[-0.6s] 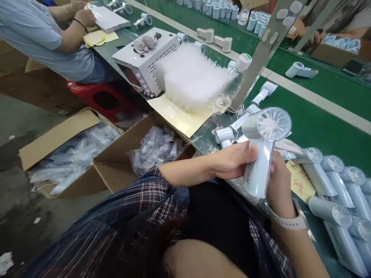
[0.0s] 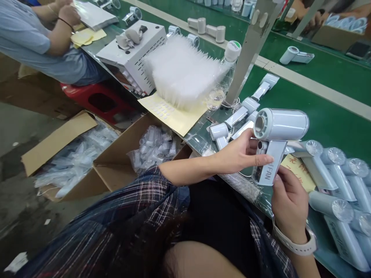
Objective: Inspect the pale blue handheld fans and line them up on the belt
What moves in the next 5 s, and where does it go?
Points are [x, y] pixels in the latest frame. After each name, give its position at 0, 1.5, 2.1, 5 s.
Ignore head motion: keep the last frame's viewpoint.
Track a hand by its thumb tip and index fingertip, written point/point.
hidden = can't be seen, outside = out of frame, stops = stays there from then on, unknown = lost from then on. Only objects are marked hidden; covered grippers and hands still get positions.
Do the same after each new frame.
pale blue handheld fan: [277, 141] [257, 163] [254, 164] hidden
pale blue handheld fan: [220, 136] [220, 136] [220, 136] [201, 120]
left hand: [286, 165]/[267, 138] [173, 119]/[177, 118] [266, 163]/[280, 143] [199, 107]/[212, 123]
right hand: [269, 173]/[267, 165] [260, 184]/[233, 184] unknown

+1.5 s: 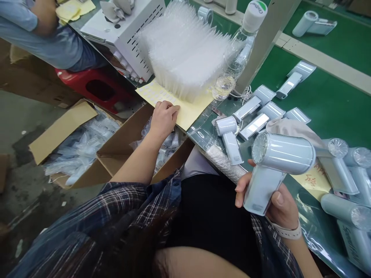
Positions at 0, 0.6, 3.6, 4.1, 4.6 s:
pale blue handheld fan: [229, 137] [229, 137] [206, 112] [226, 124] [264, 126]
pale blue handheld fan: [295, 79] [295, 79] [295, 79] outside [300, 124]
left hand: [175, 110]/[179, 109] [287, 170]/[307, 146] [205, 97]/[218, 115] [228, 121]/[232, 128] [255, 115]/[282, 123]

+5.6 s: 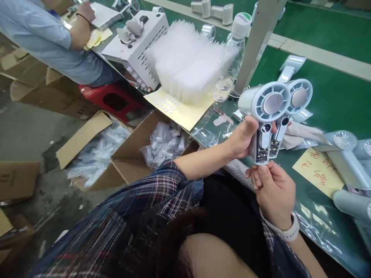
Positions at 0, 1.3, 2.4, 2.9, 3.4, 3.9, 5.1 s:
pale blue handheld fan: [264, 117] hidden [293, 142] [280, 136] [281, 137] [276, 135] [295, 149]
pale blue handheld fan: [290, 110] outside [331, 166] [324, 165] [327, 167] [311, 161] [332, 172]
right hand: [259, 163]/[255, 176] [310, 180]/[313, 169] [294, 176]/[295, 165] [297, 174]/[298, 165] [298, 172]/[299, 165] [291, 169]/[289, 163] [334, 176]/[304, 163]

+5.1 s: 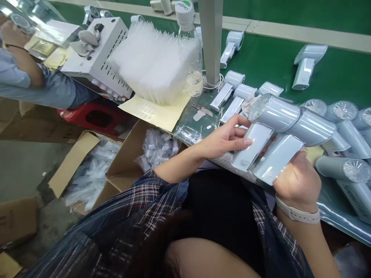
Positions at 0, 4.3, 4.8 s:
pale blue handheld fan: [307, 66] hidden [311, 29]
pale blue handheld fan: [231, 48] [231, 48] [254, 36]
pale pink wiping cloth: [250, 106] [214, 95] [201, 104]
left hand: [258, 141]/[248, 129] [216, 102]/[222, 97] [204, 123]/[212, 121]

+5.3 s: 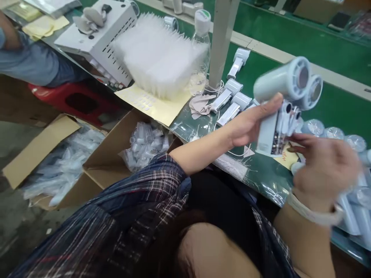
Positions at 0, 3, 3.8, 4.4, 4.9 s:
pale blue handheld fan: [301, 107] [279, 131] [289, 132] [285, 136] [286, 137]
pale blue handheld fan: [277, 102] [287, 93] [264, 111] [261, 117] [261, 117]
left hand: [292, 96]/[295, 113] [266, 142]/[263, 134] [268, 139]/[257, 125] [265, 138]/[254, 127] [265, 137]/[253, 127]
right hand: [280, 135]/[272, 137] [269, 147]/[276, 133] [265, 148]/[269, 137] [266, 148]/[267, 139] [270, 146]/[266, 138]

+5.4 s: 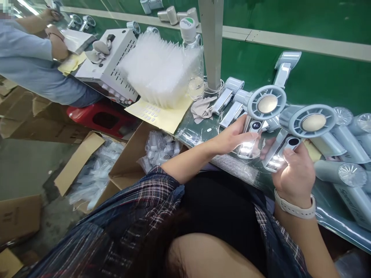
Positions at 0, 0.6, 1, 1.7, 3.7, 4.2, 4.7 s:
pale blue handheld fan: [300, 136] [300, 133] [292, 132] [305, 141] hidden [314, 146] hidden
pale blue handheld fan: [261, 116] [264, 119] [260, 121] [270, 122] [260, 117] [270, 129] [263, 119]
left hand: [265, 138]/[258, 127] [265, 152]/[258, 130] [261, 153]/[257, 132] [261, 120]/[254, 123] [260, 125]/[250, 119] [267, 140]/[254, 127] [262, 129]/[249, 121]
right hand: [280, 147]/[278, 139] [282, 146]/[276, 141] [276, 144]/[270, 140] [301, 148]/[285, 147] unknown

